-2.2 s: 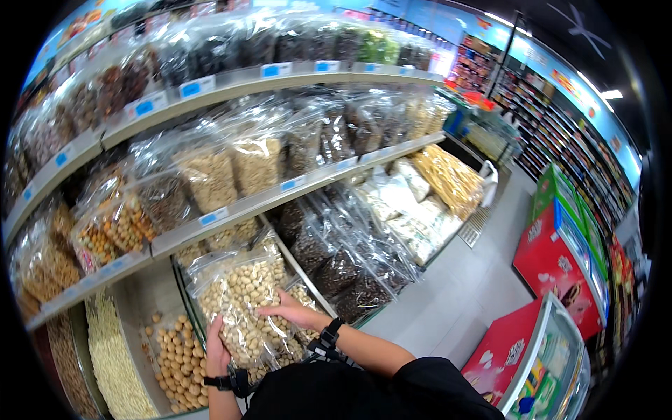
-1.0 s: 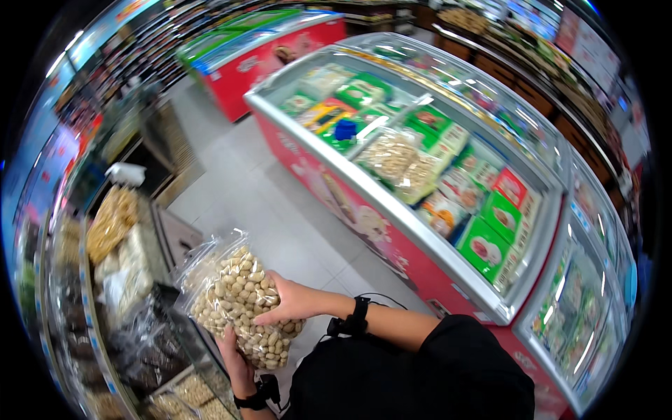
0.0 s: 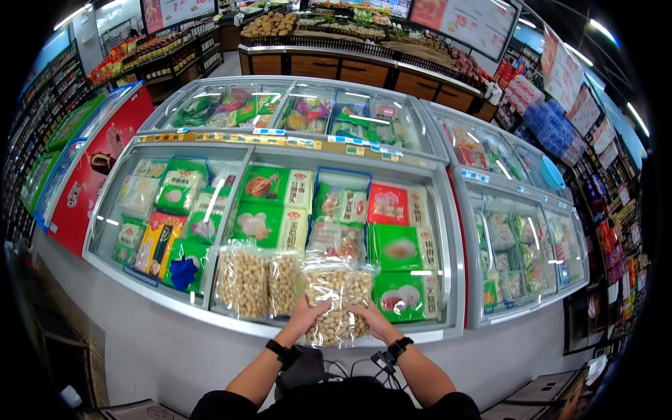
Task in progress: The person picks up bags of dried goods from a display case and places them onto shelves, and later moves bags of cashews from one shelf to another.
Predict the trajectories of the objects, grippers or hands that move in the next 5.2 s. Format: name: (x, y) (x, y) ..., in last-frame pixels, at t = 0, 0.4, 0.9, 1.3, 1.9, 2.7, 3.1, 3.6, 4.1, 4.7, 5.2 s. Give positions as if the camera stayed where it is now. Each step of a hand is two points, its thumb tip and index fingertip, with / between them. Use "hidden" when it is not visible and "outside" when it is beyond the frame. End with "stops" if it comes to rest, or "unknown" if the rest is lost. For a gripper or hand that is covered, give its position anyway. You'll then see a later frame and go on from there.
clear bags of pistachios: (336, 302) (336, 286) (327, 281) (318, 277) (321, 272) stops
left hand: (331, 301)/(322, 292) (330, 303)/(311, 273) (300, 289)/(292, 269) (279, 310)/(269, 301) outside outside outside outside outside unknown
right hand: (348, 308)/(350, 296) (347, 295)/(355, 286) (355, 284)/(359, 281) (361, 278)/(367, 278) (342, 283)/(340, 284) outside outside unknown

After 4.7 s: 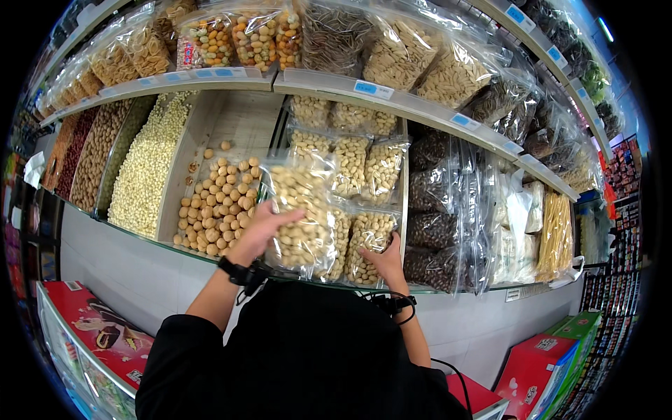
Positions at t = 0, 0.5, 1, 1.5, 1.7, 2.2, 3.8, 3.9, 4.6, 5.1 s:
clear bag of pistachios: (302, 215) (335, 238) (331, 236) (331, 233) (328, 231) hidden hidden hidden hidden outside
clear bag of pistachios: (371, 246) (388, 242) (348, 234) (351, 233) (347, 233) (322, 231) outside outside outside outside
left hand: (304, 213)/(300, 203) (337, 230)/(318, 224) (322, 218)/(326, 224) (341, 233)/(310, 211) (339, 233)/(313, 218) (304, 224)/(309, 215) outside outside outside outside
right hand: (364, 250)/(393, 233) (384, 253)/(411, 235) (351, 235)/(353, 226) (357, 239)/(359, 233) (356, 236)/(343, 238) (320, 234)/(345, 220) outside outside outside outside

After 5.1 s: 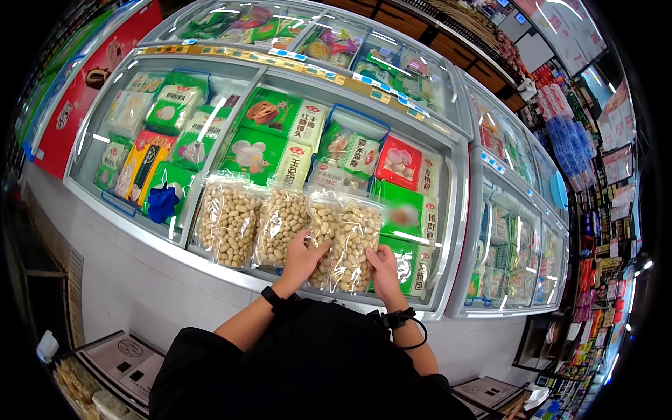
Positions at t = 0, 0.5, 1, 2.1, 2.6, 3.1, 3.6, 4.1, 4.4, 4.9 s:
clear bag of pistachios: (323, 233) (298, 233) (298, 224) (324, 199) hidden hidden hidden hidden hidden hidden
clear bag of pistachios: (354, 244) (389, 250) (382, 252) (368, 211) hidden hidden hidden hidden hidden hidden
left hand: (328, 243)/(316, 232) (294, 233)/(274, 214) (277, 244)/(260, 229) outside outside outside outside outside outside outside
right hand: (369, 249)/(370, 248) (403, 248)/(407, 250) (394, 258)/(390, 265) (375, 245)/(374, 235) (269, 386)/(270, 383) outside outside outside outside outside

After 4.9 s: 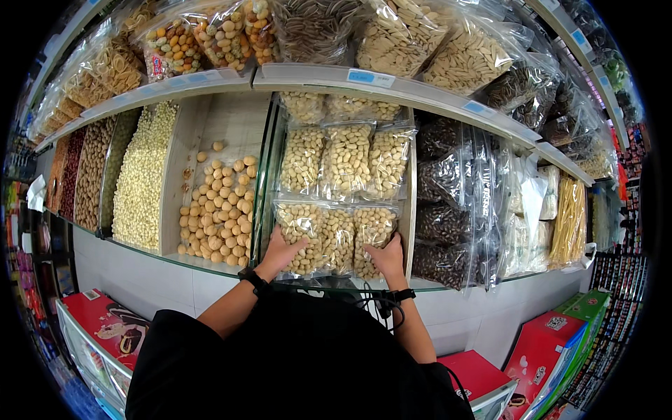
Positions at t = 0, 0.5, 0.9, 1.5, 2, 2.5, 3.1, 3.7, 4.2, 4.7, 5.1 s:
clear bag of pistachios: (300, 236) (303, 234) (300, 232) (303, 234) (300, 235) (322, 246) (360, 346) outside outside outside outside
clear bag of pistachios: (374, 240) (375, 242) (338, 241) (344, 237) (345, 238) (382, 261) (388, 388) outside outside outside outside
left hand: (307, 239)/(292, 225) (309, 240)/(286, 221) (312, 239)/(285, 219) (309, 231)/(295, 227) (309, 231)/(302, 227) (322, 259)/(308, 226) (347, 370)/(371, 331) outside outside outside outside
right hand: (367, 246)/(390, 235) (369, 250)/(386, 237) (341, 248)/(343, 238) (347, 242)/(350, 241) (346, 239)/(350, 235) (388, 277)/(398, 249) (377, 404)/(400, 382) outside outside outside outside

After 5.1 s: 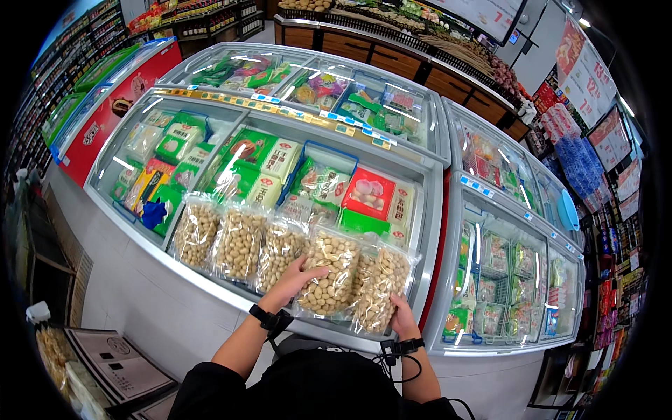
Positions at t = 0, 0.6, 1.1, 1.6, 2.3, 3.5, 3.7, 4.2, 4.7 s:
clear bag of pistachios: (380, 289) (368, 284) (365, 280) (363, 285) hidden hidden hidden hidden hidden
left hand: (325, 271)/(318, 258) (316, 278)/(294, 250) (311, 303)/(298, 281) (252, 395)/(245, 390) unknown
right hand: (390, 293)/(386, 283) (368, 292)/(379, 284) (372, 291)/(389, 282) (367, 344)/(369, 338) (244, 397)/(232, 394) outside outside outside outside

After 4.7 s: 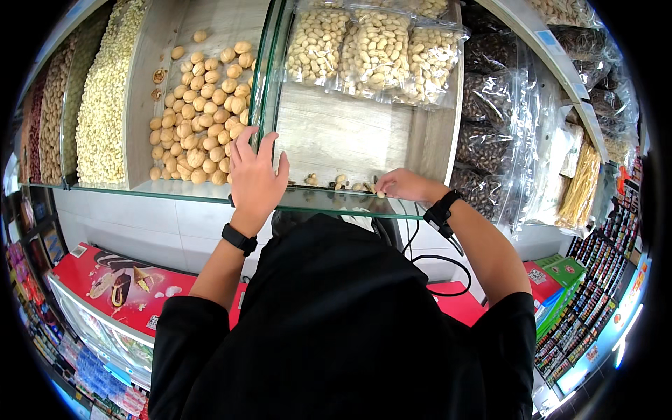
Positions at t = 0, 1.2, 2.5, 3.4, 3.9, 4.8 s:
left hand: (280, 155)/(274, 136) (285, 160)/(281, 140) (334, 56)/(296, 38) (349, 60)/(336, 57) (355, 57)/(335, 51) (356, 31)/(358, 36)
right hand: (388, 191)/(380, 189) (406, 136)/(405, 130) (412, 72)/(420, 73) (400, 65)/(400, 51) (397, 64)/(400, 51) (407, 70)/(410, 57)

